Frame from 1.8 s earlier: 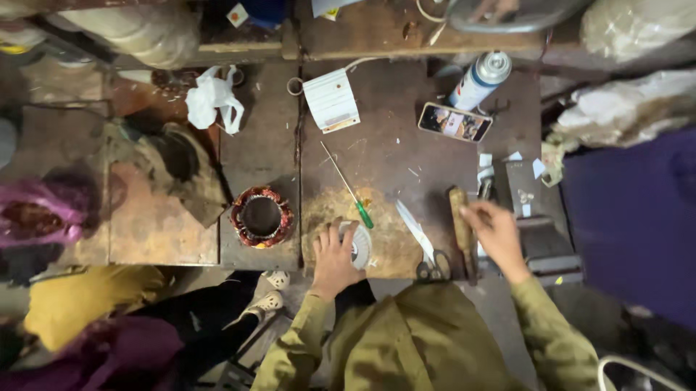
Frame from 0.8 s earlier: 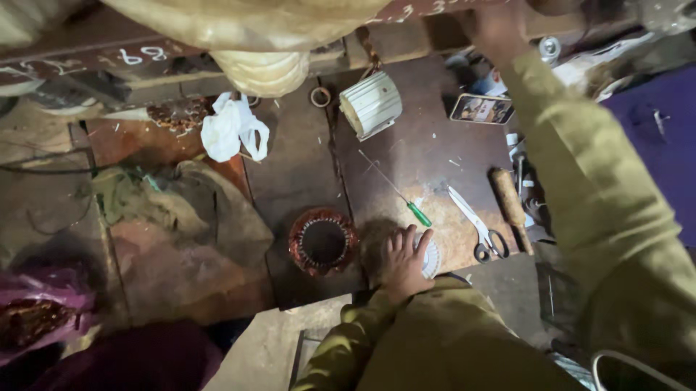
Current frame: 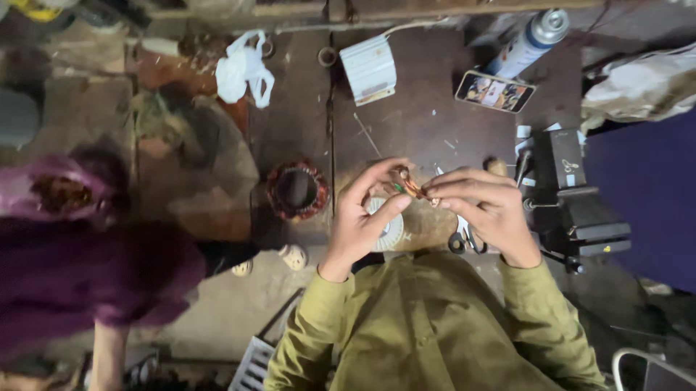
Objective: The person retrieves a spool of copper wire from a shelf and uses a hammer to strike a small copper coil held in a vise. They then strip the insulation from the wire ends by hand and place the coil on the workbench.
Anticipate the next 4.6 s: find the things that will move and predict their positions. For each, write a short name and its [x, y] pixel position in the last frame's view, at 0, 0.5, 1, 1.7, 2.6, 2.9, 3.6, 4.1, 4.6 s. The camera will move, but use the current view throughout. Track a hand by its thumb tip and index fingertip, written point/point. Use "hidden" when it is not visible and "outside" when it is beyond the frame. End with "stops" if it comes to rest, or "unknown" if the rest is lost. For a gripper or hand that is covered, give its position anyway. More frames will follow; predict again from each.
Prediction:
small copper wire bundle: [414, 188] [428, 226] [401, 232] [392, 243] [386, 216] [378, 221] hidden hidden [385, 251]
left hand: [404, 200]/[398, 168] [411, 231]/[401, 211] [384, 236]/[375, 219] [374, 246]/[364, 236] [379, 202]/[369, 194] [369, 202]/[363, 210] [366, 194]/[364, 210] [352, 221]/[358, 234] [379, 271]/[378, 244]
right hand: [440, 202]/[436, 191] [443, 240]/[445, 220] [421, 235]/[427, 222] [406, 250]/[413, 227] [394, 219]/[397, 203] [388, 217]/[383, 205] [381, 212]/[379, 201] [365, 242]/[365, 231] [392, 255]/[386, 249]

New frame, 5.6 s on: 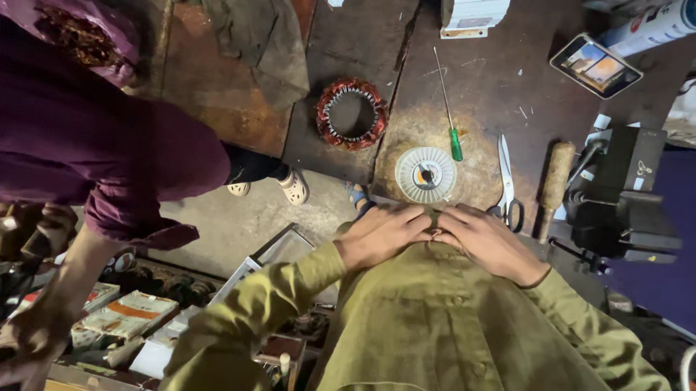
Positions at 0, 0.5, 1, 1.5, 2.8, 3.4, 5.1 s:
small copper wire bundle: [433, 231] [427, 238] [493, 122] hidden hidden hidden hidden
white plastic wire spool: [425, 175] [425, 175] [425, 175] [425, 175] [432, 174] [441, 161] [451, 157]
stator ring with red copper windings: [351, 114] [351, 114] [351, 114] [351, 114] [353, 146] [352, 145] [355, 128]
left hand: [427, 241]/[419, 227] [420, 253]/[411, 237] [385, 206]/[381, 180] [350, 176]/[342, 169] [343, 144]/[332, 114] [332, 144]/[320, 115] [345, 109]/[329, 90]
right hand: [440, 243]/[433, 220] [434, 248]/[434, 227] [499, 135]/[501, 128] [523, 40]/[537, 17] [448, 190]/[454, 179] [458, 171]/[464, 159] [473, 168]/[480, 162]

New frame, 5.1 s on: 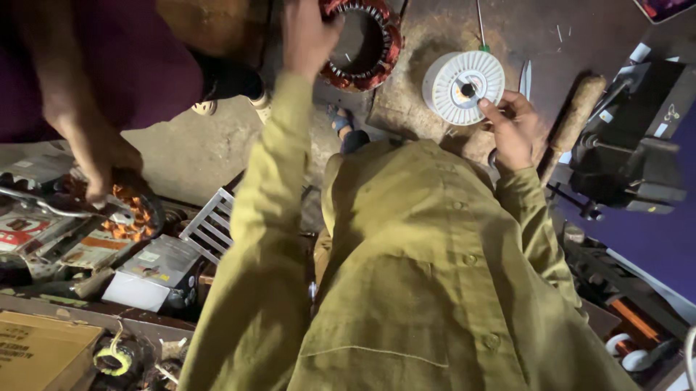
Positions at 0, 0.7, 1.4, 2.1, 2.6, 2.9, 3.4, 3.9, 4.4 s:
white plastic wire spool: [467, 89] [473, 90] [467, 85] [463, 87] [462, 86] [459, 89] [460, 87] [456, 93] [450, 99]
stator ring with red copper windings: [357, 41] [361, 40] [368, 39] [343, 38] [339, 45] [334, 48] [333, 45] stops
left hand: [342, 14]/outside [343, 46]/[331, 41] [352, 19]/outside [314, 20]/outside [307, 31]/outside [300, 34]/[284, 1] [297, 32]/[274, 3] [306, 32]/outside [308, 32]/[294, 17]
right hand: [482, 103]/[490, 95] [491, 105]/[497, 100] [479, 101]/[486, 97] [472, 102]/[478, 96] [472, 100]/[478, 92] [470, 101]/[476, 94] [471, 100]/[476, 93] [467, 110]/[474, 106] [462, 117]/[466, 117]

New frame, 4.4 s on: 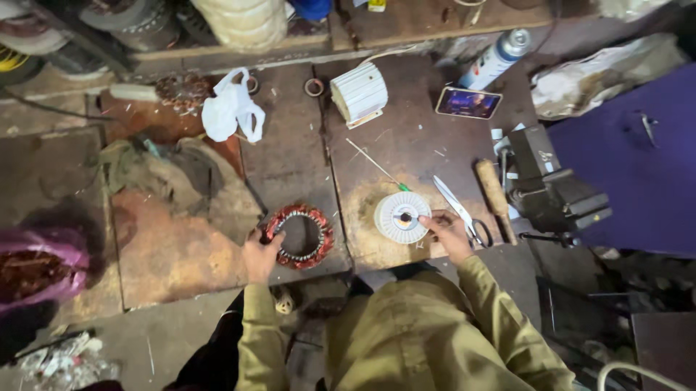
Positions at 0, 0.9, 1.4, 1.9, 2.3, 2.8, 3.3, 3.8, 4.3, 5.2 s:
small copper wire bundle: hidden hidden [362, 122] [385, 214] [381, 237] [376, 276] [369, 287] [372, 261] [367, 271] [386, 293]
white paper strip: hidden hidden [405, 47] [409, 145] stops
left hand: [283, 231]/[270, 227] [319, 316]/[319, 319] [365, 256]/[359, 251] [396, 217]/[381, 199] [393, 237]/[395, 229] [392, 272]/[377, 252] [389, 278]/[382, 272] [385, 275]/[354, 255] [370, 267]/[360, 259] [383, 294]/[374, 286]
right hand: [424, 221]/[428, 219] [397, 11]/[400, 9] [395, 124]/[386, 122] [406, 199]/[399, 203] [413, 229]/[405, 217] [414, 270]/[407, 251] [404, 271]/[396, 256] [403, 252]/[391, 240] [396, 275]/[387, 252] [391, 277]/[381, 265]

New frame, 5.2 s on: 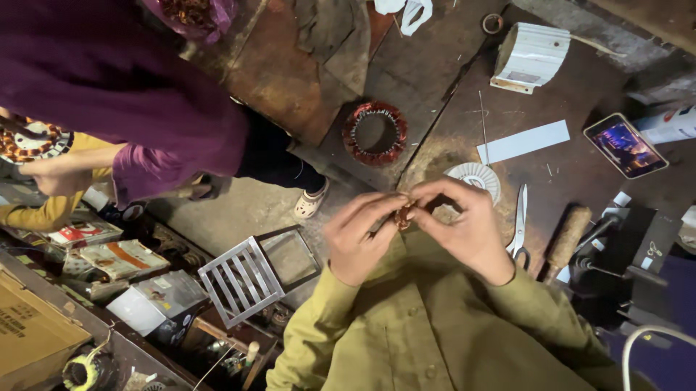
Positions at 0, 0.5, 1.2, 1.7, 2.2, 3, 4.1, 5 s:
small copper wire bundle: [402, 215] [398, 244] [394, 215] [389, 228] [390, 206] [380, 210] [385, 198] [378, 214]
left hand: [400, 211]/[399, 196] [402, 249]/[403, 234] [391, 226]/[387, 212] [376, 215]/[376, 201] [376, 212]/[370, 185] [378, 209]/[367, 204] [384, 218]/[383, 203] [384, 225]/[382, 216]
right hand: [415, 212]/[417, 195] [415, 246]/[409, 241] [411, 225]/[403, 217] [405, 230]/[395, 228] [406, 218]/[399, 210] [401, 218]/[408, 209] [400, 225]/[402, 212] [404, 234]/[402, 221]

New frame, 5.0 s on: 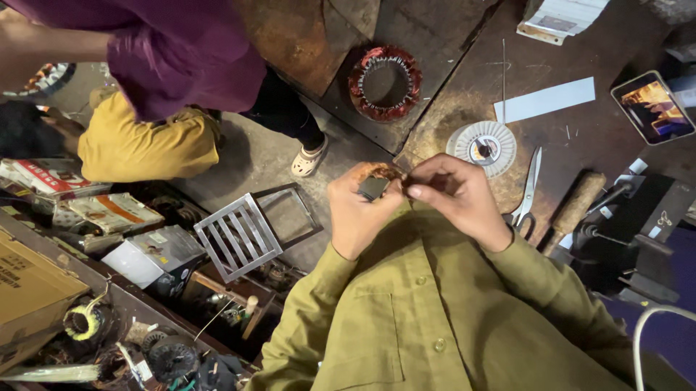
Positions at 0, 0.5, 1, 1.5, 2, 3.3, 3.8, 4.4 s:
small copper wire bundle: [387, 174] [391, 181] [390, 181] [401, 183] [409, 183] [426, 208] [413, 195] [413, 204]
left hand: [393, 186]/[391, 176] [403, 196]/[401, 183] [401, 194]/[402, 186] [398, 183]/[407, 185] [404, 189]/[406, 177] [407, 201]/[417, 191] [395, 195]/[404, 184] [405, 219]/[395, 202]
right hand: [413, 195]/[411, 182] [416, 196]/[415, 181] [420, 191]/[414, 183] [413, 194]/[414, 178] [414, 189]/[414, 178] [438, 185]/[421, 198] [430, 191]/[427, 185] [426, 213]/[430, 203]

